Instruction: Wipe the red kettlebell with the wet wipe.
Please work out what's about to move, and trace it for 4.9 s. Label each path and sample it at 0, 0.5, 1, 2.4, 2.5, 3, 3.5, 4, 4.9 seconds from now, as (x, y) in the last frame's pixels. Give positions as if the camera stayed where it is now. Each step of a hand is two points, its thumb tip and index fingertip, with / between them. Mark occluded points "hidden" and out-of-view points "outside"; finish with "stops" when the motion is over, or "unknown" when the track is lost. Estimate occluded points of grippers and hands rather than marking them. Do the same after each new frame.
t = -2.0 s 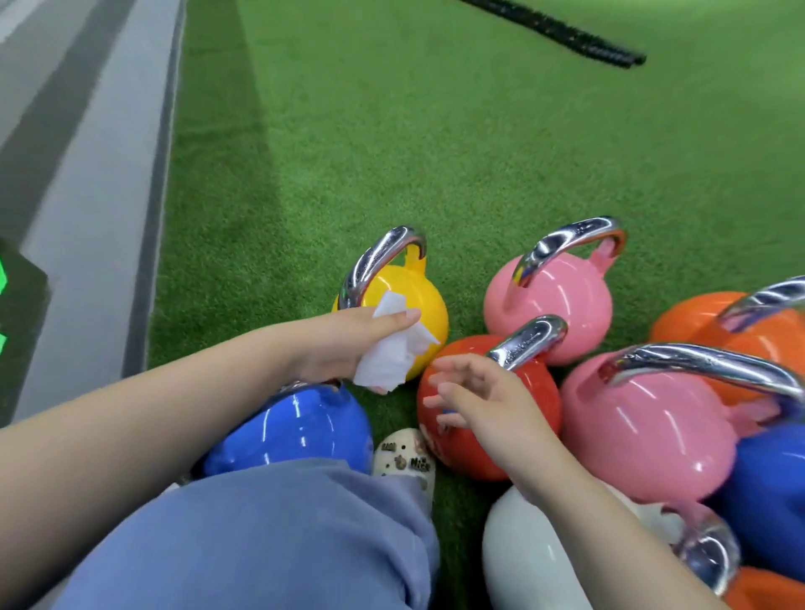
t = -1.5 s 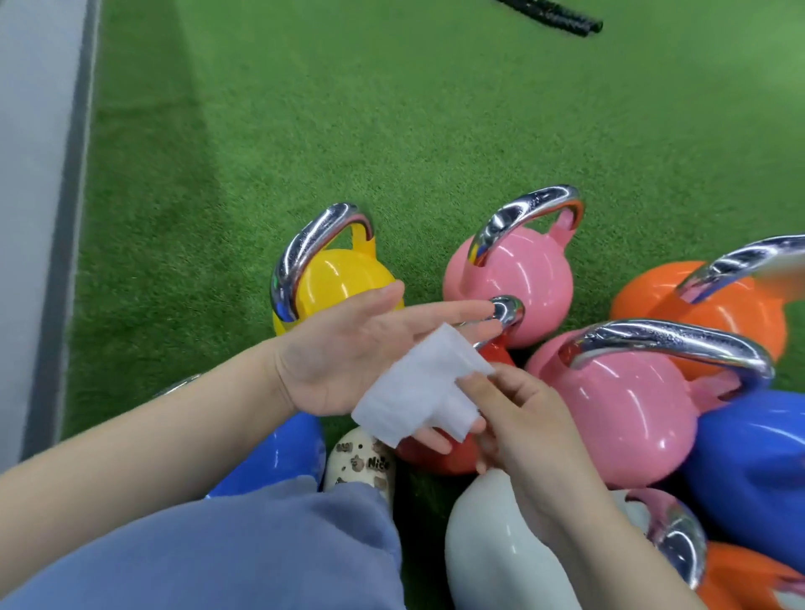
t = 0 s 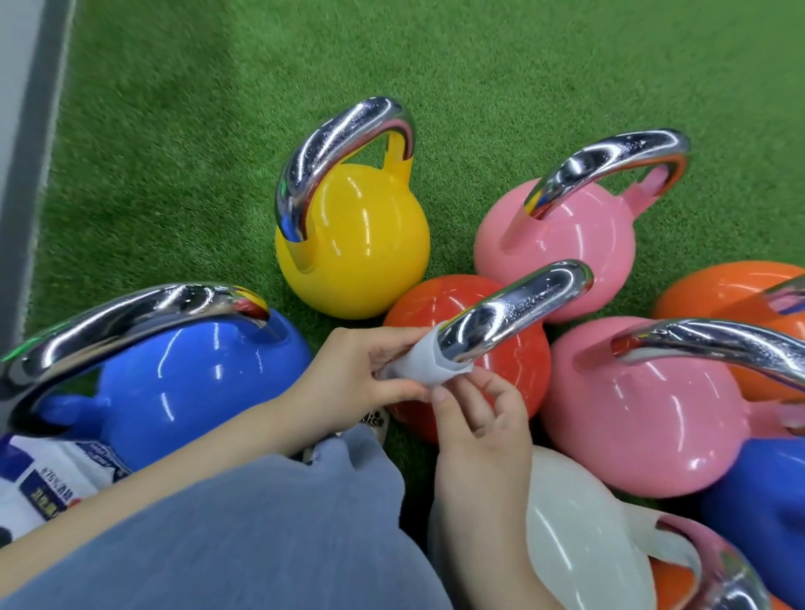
white wet wipe: (428, 361) (409, 380) (400, 381) (413, 383) (411, 383) (416, 381) (451, 354) (459, 360) (515, 322)
left hand: (450, 399)/(458, 329) (427, 396)/(420, 372) (406, 388)/(416, 359) (407, 398)/(441, 374) (409, 403)/(441, 373) (417, 396)/(442, 366) (475, 322)/(466, 336) (495, 314)/(464, 342) (537, 257)/(520, 297)

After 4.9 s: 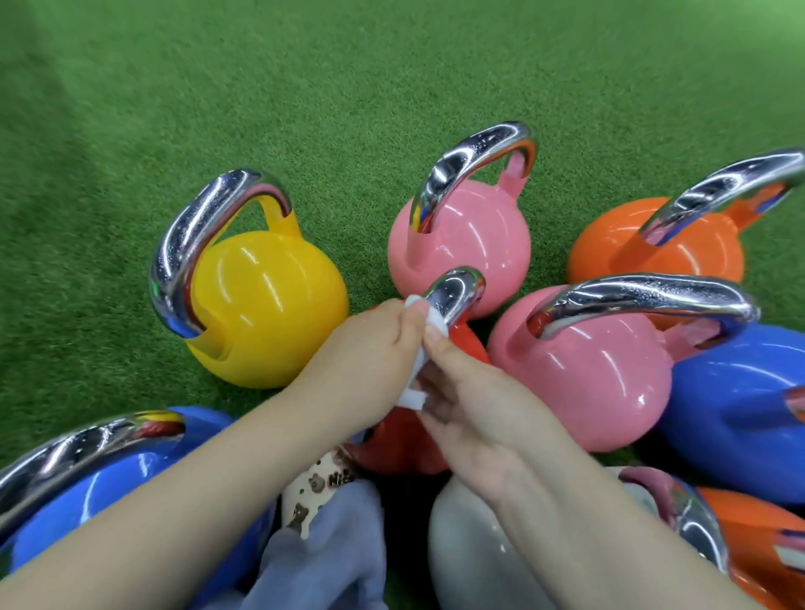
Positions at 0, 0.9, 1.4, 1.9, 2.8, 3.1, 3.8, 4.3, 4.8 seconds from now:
white wet wipe: (421, 350) (391, 390) (373, 376) (377, 409) (371, 357) (389, 378) (378, 397) (476, 284) (418, 351)
left hand: (419, 282)/(422, 321) (420, 316)/(426, 355) (403, 388)/(406, 338) (318, 341)/(365, 364) (315, 341)/(362, 366) (306, 344)/(358, 353) (312, 317)/(362, 324) (369, 276)/(408, 307) (459, 278)/(485, 257)
right hand: (410, 328)/(397, 332) (418, 370)/(411, 291) (397, 379)/(351, 337) (349, 344)/(366, 371) (367, 383)/(351, 386) (394, 340)/(393, 346) (384, 338)/(384, 356) (439, 290)/(432, 288) (427, 445)/(395, 316)

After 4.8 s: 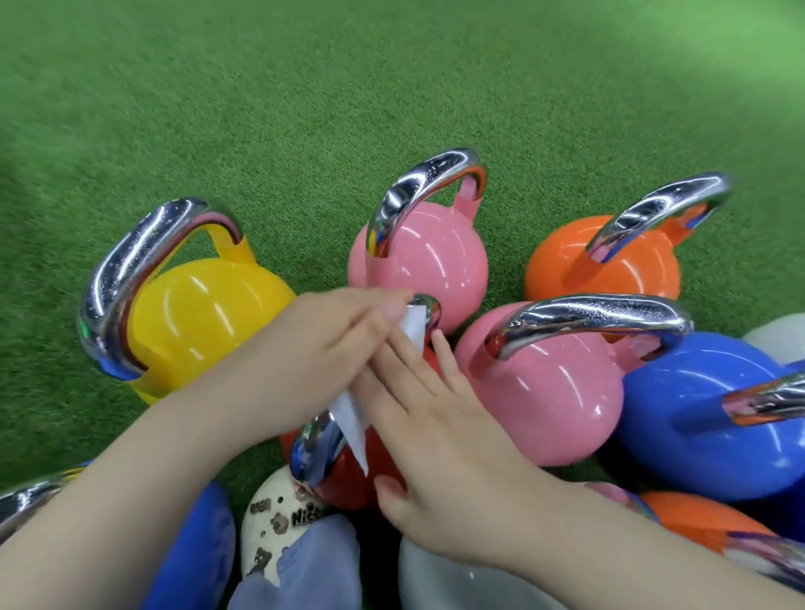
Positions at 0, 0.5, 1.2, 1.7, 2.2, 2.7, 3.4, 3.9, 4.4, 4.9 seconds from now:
white wet wipe: (371, 384) (393, 346) (416, 301) (422, 301) (428, 301) (395, 313) (417, 308) (444, 306) (443, 321) (441, 332)
left hand: (406, 310)/(434, 286) (371, 406)/(380, 361) (398, 291)/(402, 314) (395, 329)/(405, 331) (402, 325)/(430, 326) (356, 309)/(395, 323) (417, 290)/(403, 319) (439, 253)/(437, 318) (390, 266)/(424, 341) (401, 345)/(391, 347)
right hand: (386, 479)/(349, 347) (349, 448)/(325, 412) (447, 335)/(402, 275) (432, 363)/(407, 318) (435, 360)/(407, 335) (460, 371)/(404, 297) (433, 333)/(391, 303) (434, 291)/(416, 304) (428, 346)/(430, 340) (443, 370)/(426, 356)

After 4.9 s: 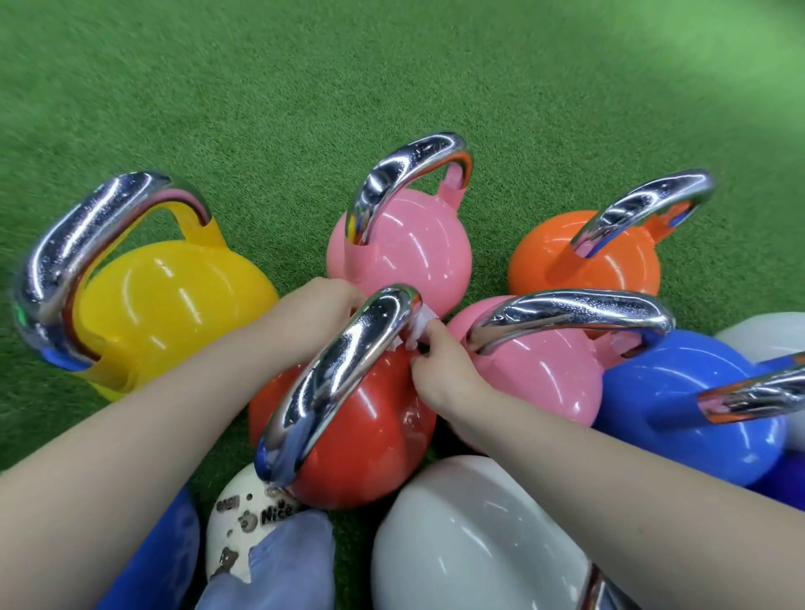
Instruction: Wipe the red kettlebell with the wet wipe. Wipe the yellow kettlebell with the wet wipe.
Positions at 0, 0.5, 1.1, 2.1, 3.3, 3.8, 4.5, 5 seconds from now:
white wet wipe: (421, 325) (420, 318) (398, 298) (403, 294) (283, 356) (61, 268) (44, 334) (102, 350)
left hand: (379, 337)/(368, 339) (377, 307)/(383, 309) (377, 310)/(398, 267) (330, 334)/(355, 319) (203, 287)/(271, 291) outside/(34, 259) outside (67, 381)/(48, 343)
right hand: (422, 364)/(404, 349) (423, 362)/(398, 345) (425, 314)/(410, 292) (406, 261)/(370, 287) (223, 311)/(293, 346) (94, 259)/(105, 257) (119, 335)/(92, 333) (103, 325)/(143, 335)

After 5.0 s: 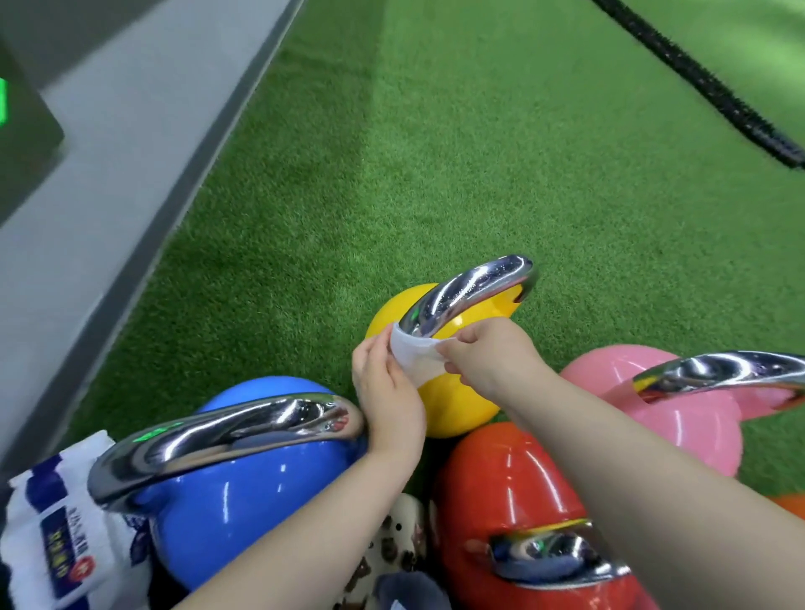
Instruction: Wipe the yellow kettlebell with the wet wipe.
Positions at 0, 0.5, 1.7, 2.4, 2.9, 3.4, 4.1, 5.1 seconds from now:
white wet wipe: (416, 353) (419, 354) (397, 355) (412, 346) (414, 350) (405, 354) (399, 345) (472, 288)
left hand: (383, 357)/(387, 325) (418, 364)/(393, 336) (427, 359)/(402, 335) (422, 331)/(415, 341) (443, 344)/(412, 318) (420, 365)/(393, 326) (394, 349)/(411, 340) (471, 306)/(477, 235)
right hand: (438, 342)/(446, 361) (479, 374)/(441, 345) (481, 372)/(442, 341) (487, 381)/(443, 337) (456, 389)/(434, 370) (420, 399)/(388, 390) (392, 354)/(389, 334) (476, 296)/(488, 284)

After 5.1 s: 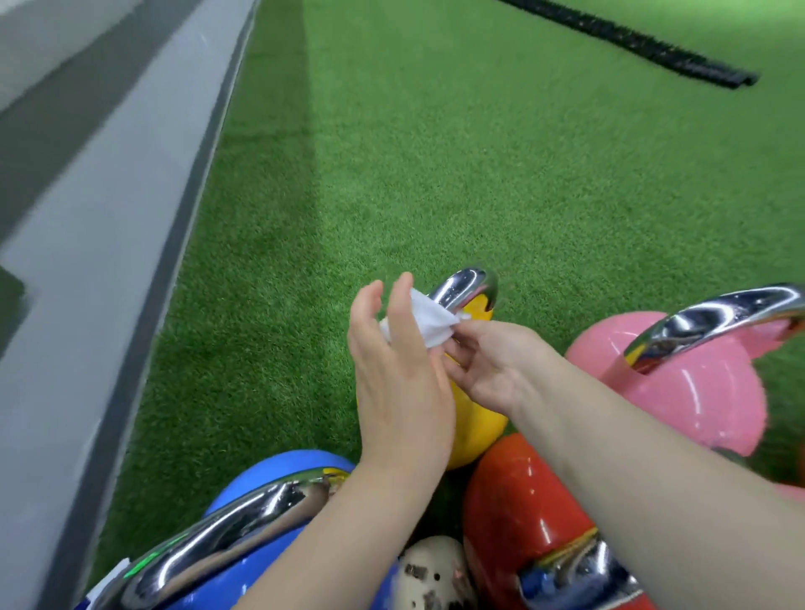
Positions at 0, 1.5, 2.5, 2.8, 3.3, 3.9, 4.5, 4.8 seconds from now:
white wet wipe: (425, 319) (495, 292) (389, 349) (433, 369) (437, 419) (447, 427) (444, 397) (458, 344)
yellow kettlebell: (455, 392) (455, 392) (424, 384) stops
left hand: (427, 338)/(407, 271) (478, 289)/(504, 255) (351, 342)/(398, 350) (400, 353)/(424, 342) (447, 439)/(425, 389) (466, 446)/(424, 393) (494, 387)/(461, 384) (450, 297)/(450, 331)
right hand: (437, 322)/(442, 309) (538, 347)/(518, 349) (410, 306)/(435, 308) (420, 325)/(421, 318) (461, 310)/(440, 343) (494, 308)/(471, 344) (486, 307)/(468, 346) (484, 304)/(463, 340)

